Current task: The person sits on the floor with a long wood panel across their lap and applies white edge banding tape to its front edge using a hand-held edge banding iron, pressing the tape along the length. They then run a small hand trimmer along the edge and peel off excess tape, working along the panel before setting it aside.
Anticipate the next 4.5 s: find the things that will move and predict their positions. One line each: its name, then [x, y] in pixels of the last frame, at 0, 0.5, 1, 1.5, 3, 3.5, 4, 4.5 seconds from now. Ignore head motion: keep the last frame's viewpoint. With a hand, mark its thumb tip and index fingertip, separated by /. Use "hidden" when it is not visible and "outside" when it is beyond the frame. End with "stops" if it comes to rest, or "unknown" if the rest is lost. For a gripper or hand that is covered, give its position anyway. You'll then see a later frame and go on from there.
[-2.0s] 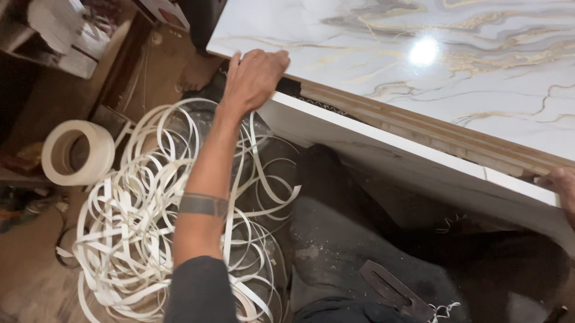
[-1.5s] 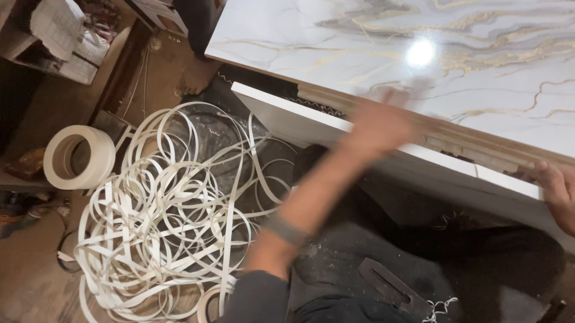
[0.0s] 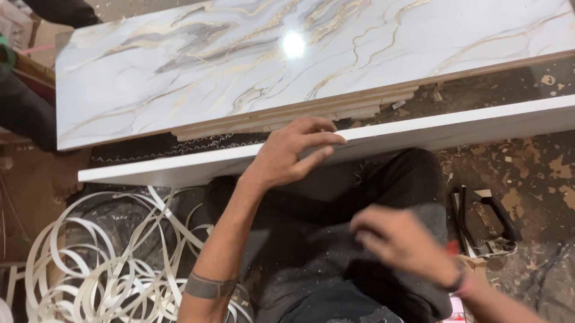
long white-edged laminate panel: [359, 145] [352, 143] [349, 141] [341, 148] [357, 137] [364, 136] [357, 138] [360, 140]
flat slotted metal trimming blade: hidden [347, 126] [380, 98] [370, 97] [341, 103] [406, 77] [356, 227] [341, 284]
left hand: [330, 155]/[340, 137] [336, 156]/[335, 111] [324, 132]/[313, 84] [333, 147]/[328, 99] [339, 144]/[328, 105] [334, 145]/[332, 112] [328, 140]/[323, 126] [316, 131]/[308, 107]
right hand: [360, 239]/[357, 228] [353, 77]/[345, 68] [409, 83]/[397, 45] [350, 120]/[346, 91] [289, 20]/outside [381, 104]/[385, 42] [347, 251]/[335, 216] [336, 300]/[327, 268]

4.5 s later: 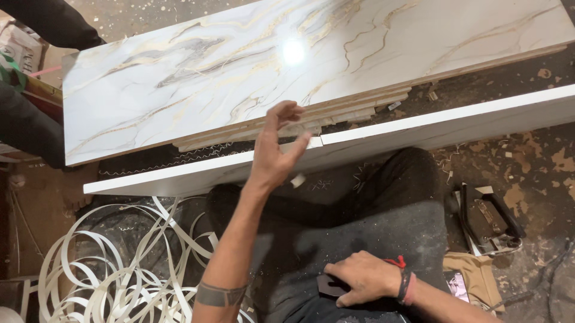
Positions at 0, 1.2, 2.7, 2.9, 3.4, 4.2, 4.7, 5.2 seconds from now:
long white-edged laminate panel: [355, 145] [355, 148] [333, 152] [330, 153] [326, 153] [327, 153] [318, 153] [273, 161]
flat slotted metal trimming blade: [346, 287] [356, 275] stops
metal iron with black handle: [485, 220] [480, 219] [268, 158] [326, 143] [299, 147] [370, 128] [204, 170] [95, 182]
left hand: [312, 138]/[304, 116] [310, 149]/[301, 136] [258, 165]/[236, 158] [258, 162]/[238, 155] [260, 160]/[242, 155] [250, 162]/[236, 154] [209, 168]/[184, 162] [116, 168]/[101, 151]
right hand: [342, 304]/[332, 272] [479, 200]/[485, 197] [303, 107]/[315, 95] [364, 95]/[374, 85] [340, 99]/[347, 94] [404, 89]/[410, 73] [251, 125]/[258, 108] [114, 144]/[118, 126]

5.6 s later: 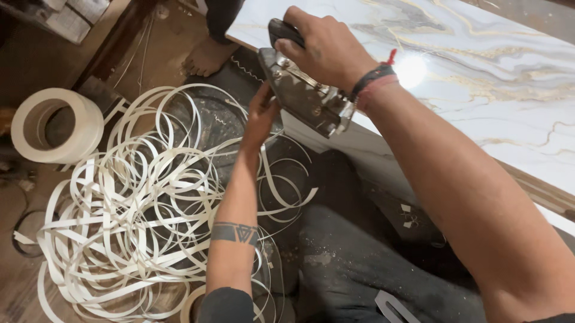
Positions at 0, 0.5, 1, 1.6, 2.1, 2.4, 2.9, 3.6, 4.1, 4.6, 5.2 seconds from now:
long white-edged laminate panel: [454, 184] [476, 210] [496, 220] [527, 237] [572, 256] outside [519, 235] [499, 230] [491, 228] [495, 227] [500, 225]
metal iron with black handle: [301, 83] [509, 195] [503, 203] [531, 226] outside outside outside stops
left hand: [289, 89]/[288, 62] [285, 90]/[284, 81] [282, 91]/[280, 74] [281, 104]/[279, 62] [501, 228]/[510, 208] [509, 228]/[513, 214] outside [465, 170]/[467, 156] [465, 167]/[461, 142] [338, 73]/[330, 34] [476, 220]/[503, 177]
right hand: [279, 45]/[291, 28] [517, 185]/[523, 166] [497, 192]/[495, 173] [520, 207]/[517, 182] outside outside outside outside outside unknown

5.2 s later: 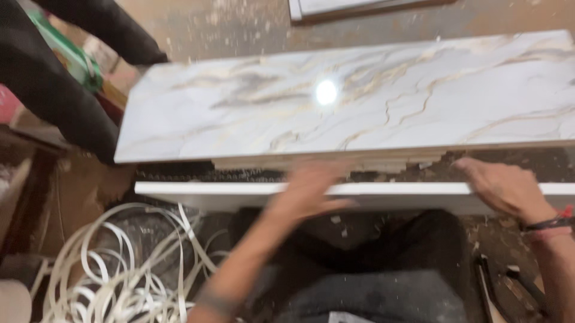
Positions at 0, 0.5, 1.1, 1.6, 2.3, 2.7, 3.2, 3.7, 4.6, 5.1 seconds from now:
long white-edged laminate panel: [382, 197] [385, 196] [388, 200] [382, 202] [373, 203] [373, 203] [360, 202] [350, 210] [309, 210] [285, 213]
flat slotted metal trimming blade: [352, 319] [352, 319] [352, 319] [368, 297] [394, 263] [393, 239] [385, 213] [378, 213] [232, 213] [162, 212]
left hand: [348, 207]/[347, 165] [362, 212]/[359, 160] [239, 196]/[228, 173] [326, 201]/[322, 176] [379, 273]/[381, 265] [328, 250]/[328, 242] [116, 174]/[144, 178] [114, 180]/[141, 186] [112, 176]/[143, 181] [91, 191]/[141, 179]
right hand: [467, 168]/[460, 163] [456, 164]/[451, 159] [433, 223]/[439, 207] [381, 307]/[382, 293] [393, 240]/[384, 225] [389, 250]/[389, 205] [380, 204]/[367, 193] [378, 206]/[361, 195] [230, 197]/[223, 190] [169, 196]/[166, 191]

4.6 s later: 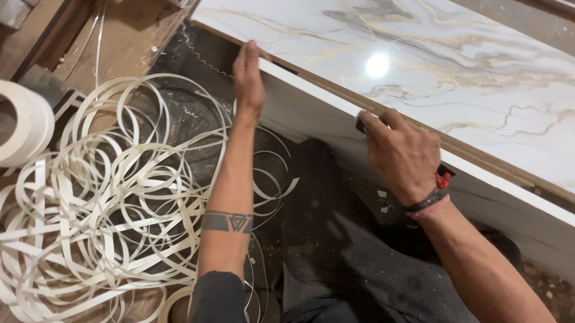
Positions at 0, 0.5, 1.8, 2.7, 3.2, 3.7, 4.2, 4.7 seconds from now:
long white-edged laminate panel: [431, 179] [412, 171] [438, 185] [456, 193] [452, 188] [435, 183] [410, 168] [428, 178]
flat slotted metal trimming blade: [404, 148] [319, 107] [526, 165] outside outside [448, 111] [300, 48] [410, 74]
left hand: [248, 34]/[266, 58] [223, 38]/[268, 55] [241, 56]/[253, 50] [246, 69]/[254, 63] [247, 61]/[255, 61] [245, 59]/[255, 53] [237, 59]/[249, 44] [261, 53]/[256, 38]
right hand: [369, 127]/[362, 115] [301, 91]/[297, 84] [509, 174]/[498, 153] [574, 219]/[544, 205] [515, 187]/[490, 176] [399, 118]/[382, 115] [269, 60]/[259, 56] [391, 76]/[388, 71]

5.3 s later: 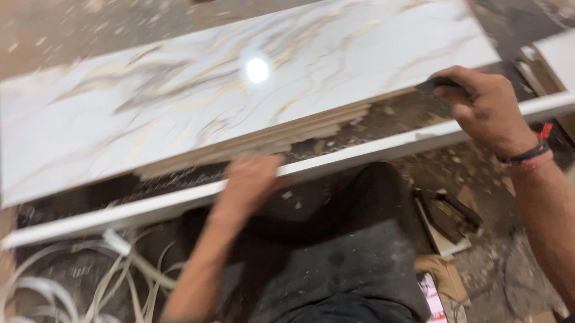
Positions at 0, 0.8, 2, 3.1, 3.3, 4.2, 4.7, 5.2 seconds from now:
long white-edged laminate panel: [314, 170] [308, 168] [281, 179] [169, 202] [173, 204] [345, 154] [317, 163] [293, 165]
flat slotted metal trimming blade: [445, 86] [566, 78] [426, 98] [179, 151] [221, 116] [356, 268] stops
small piece of sandpaper: hidden hidden hidden hidden hidden [414, 236] [443, 183] [372, 142]
left hand: [283, 178]/[273, 166] [143, 209]/[130, 204] [125, 220]/[104, 216] [130, 217]/[98, 210] [129, 216]/[99, 207] [268, 173]/[265, 162] [241, 183]/[231, 172] [235, 179]/[221, 173]
right hand: [443, 95]/[435, 81] [535, 92]/[510, 95] [402, 121]/[378, 124] [147, 169]/[146, 175] [202, 128]/[192, 109] [421, 214]/[427, 208] [431, 184]/[433, 183] [385, 162]/[382, 147]

